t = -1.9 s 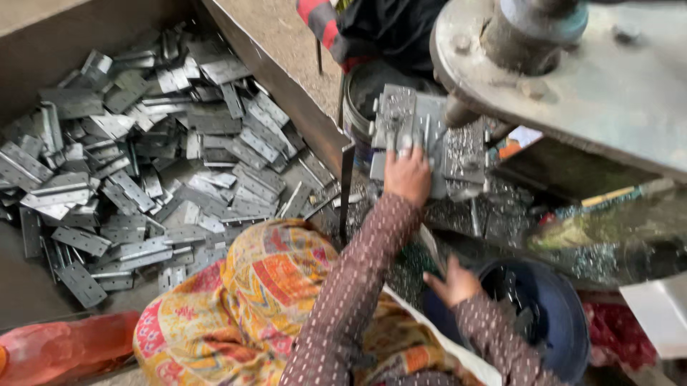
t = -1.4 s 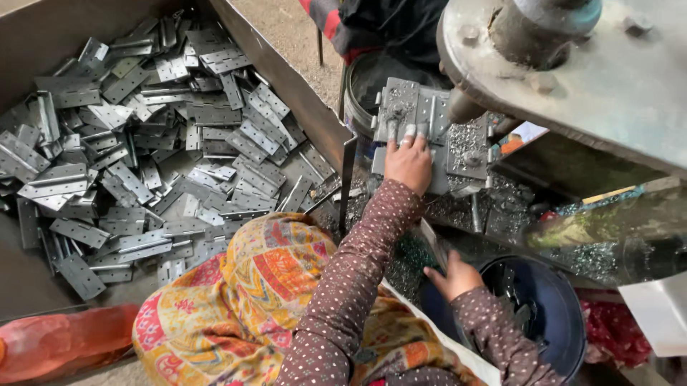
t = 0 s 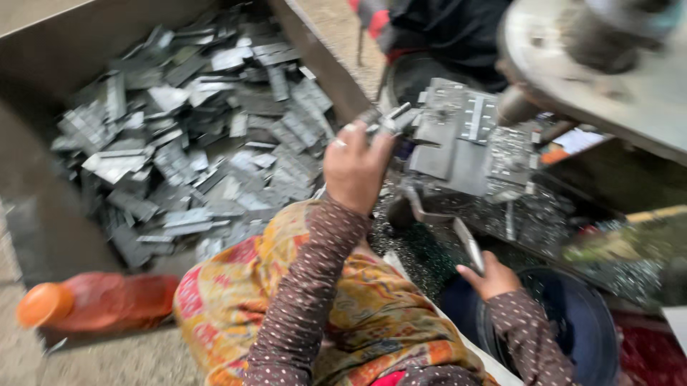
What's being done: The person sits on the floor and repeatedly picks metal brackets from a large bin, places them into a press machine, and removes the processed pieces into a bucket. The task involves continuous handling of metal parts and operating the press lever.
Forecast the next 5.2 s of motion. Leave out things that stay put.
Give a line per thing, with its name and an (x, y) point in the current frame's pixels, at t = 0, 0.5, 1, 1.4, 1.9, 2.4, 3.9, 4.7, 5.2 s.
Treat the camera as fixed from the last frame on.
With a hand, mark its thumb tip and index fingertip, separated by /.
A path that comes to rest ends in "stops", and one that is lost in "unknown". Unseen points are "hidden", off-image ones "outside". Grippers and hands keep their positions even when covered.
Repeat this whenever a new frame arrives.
metal press lever: (469, 244) (465, 256) (451, 258) (445, 263) (450, 254) (453, 256) (475, 247) (461, 246) (453, 252)
steel hinge bracket: (391, 121) (470, 174) (470, 152) (468, 150) (472, 125) (477, 120) hidden hidden hidden
steel hinge bracket: hidden hidden hidden hidden hidden hidden (473, 143) (472, 140) (471, 129)
left hand: (377, 155)/(383, 138) (479, 202)/(459, 186) (458, 188)/(456, 178) (461, 174)/(459, 169) (461, 163)/(458, 159) (470, 149)/(462, 149) (475, 172)/(464, 165) (469, 170)/(462, 164) (467, 159)/(463, 154)
right hand: (461, 271)/(483, 266) (450, 270)/(474, 264) (440, 275)/(461, 265) (438, 276)/(461, 263) (440, 275)/(460, 264) (440, 277)/(462, 267) (483, 251)/(501, 239) (451, 275)/(472, 266) (448, 274)/(468, 269)

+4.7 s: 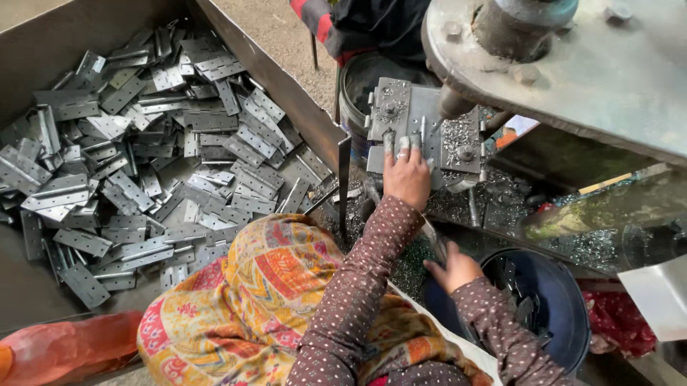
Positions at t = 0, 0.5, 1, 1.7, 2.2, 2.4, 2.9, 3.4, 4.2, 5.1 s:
metal press lever: (435, 242) (429, 249) (430, 251) (431, 248) (449, 240) (451, 236) (448, 238) (444, 233) (434, 245) (424, 255)
steel hinge bracket: (423, 139) (421, 129) (423, 128) (421, 116) stops
steel hinge bracket: hidden hidden hidden hidden hidden hidden (210, 217) (201, 240) (304, 191) (418, 150)
left hand: (425, 170)/(418, 164) (422, 158)/(418, 154) (422, 163)/(416, 158) (420, 160)/(417, 159) (212, 210)/(203, 191) (221, 218)/(203, 206) (243, 233)/(225, 216) (223, 241)/(203, 227) (307, 213)/(309, 200) (414, 184)/(412, 174)
right hand: (429, 272)/(449, 260) (427, 272)/(445, 264) (427, 272)/(444, 262) (426, 272)/(442, 260) (444, 268)/(464, 264) (447, 268)/(467, 263) (442, 265)/(462, 261) (439, 261)/(460, 257) (428, 269)/(450, 263) (420, 275)/(436, 264)

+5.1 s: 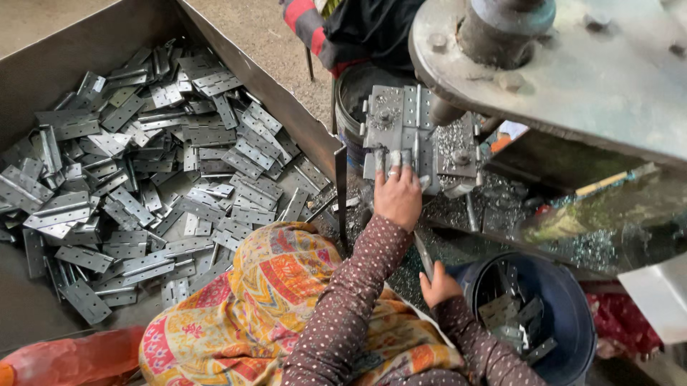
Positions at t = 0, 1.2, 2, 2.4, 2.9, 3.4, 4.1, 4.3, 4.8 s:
metal press lever: (424, 257) (435, 247) (434, 251) (434, 256) (434, 249) (430, 247) (427, 251) (437, 249) (445, 242)
steel hinge bracket: (416, 153) (420, 125) hidden hidden hidden hidden hidden hidden hidden
steel hinge bracket: hidden hidden (409, 199) (407, 170) (416, 161) (416, 147) (416, 130) (421, 125) (408, 130)
left hand: (414, 187)/(411, 177) (415, 167)/(414, 164) (421, 209)/(418, 203) (422, 181)/(420, 158) (423, 184)/(412, 171) (414, 173)/(411, 167) (414, 169)/(413, 166) (421, 160)/(417, 159) (310, 178)/(305, 158)
right hand: (422, 277)/(437, 266) (432, 283)/(454, 272) (428, 266)/(443, 253) (427, 268)/(446, 252) (430, 269)/(447, 253) (427, 280)/(447, 270) (420, 276)/(440, 260) (436, 280)/(457, 273) (444, 270)/(463, 266)

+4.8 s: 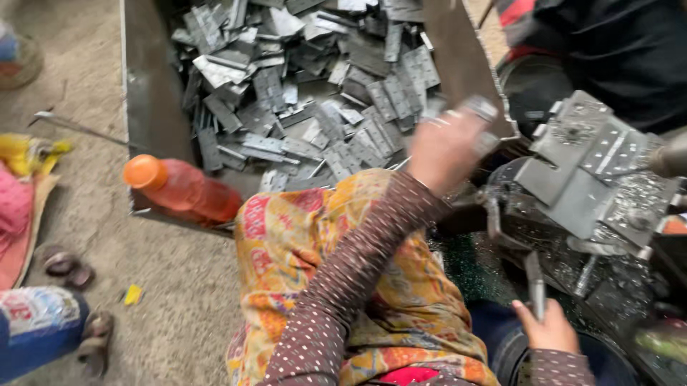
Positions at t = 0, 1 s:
left hand: (469, 145)/(477, 123) (365, 141)/(377, 132)

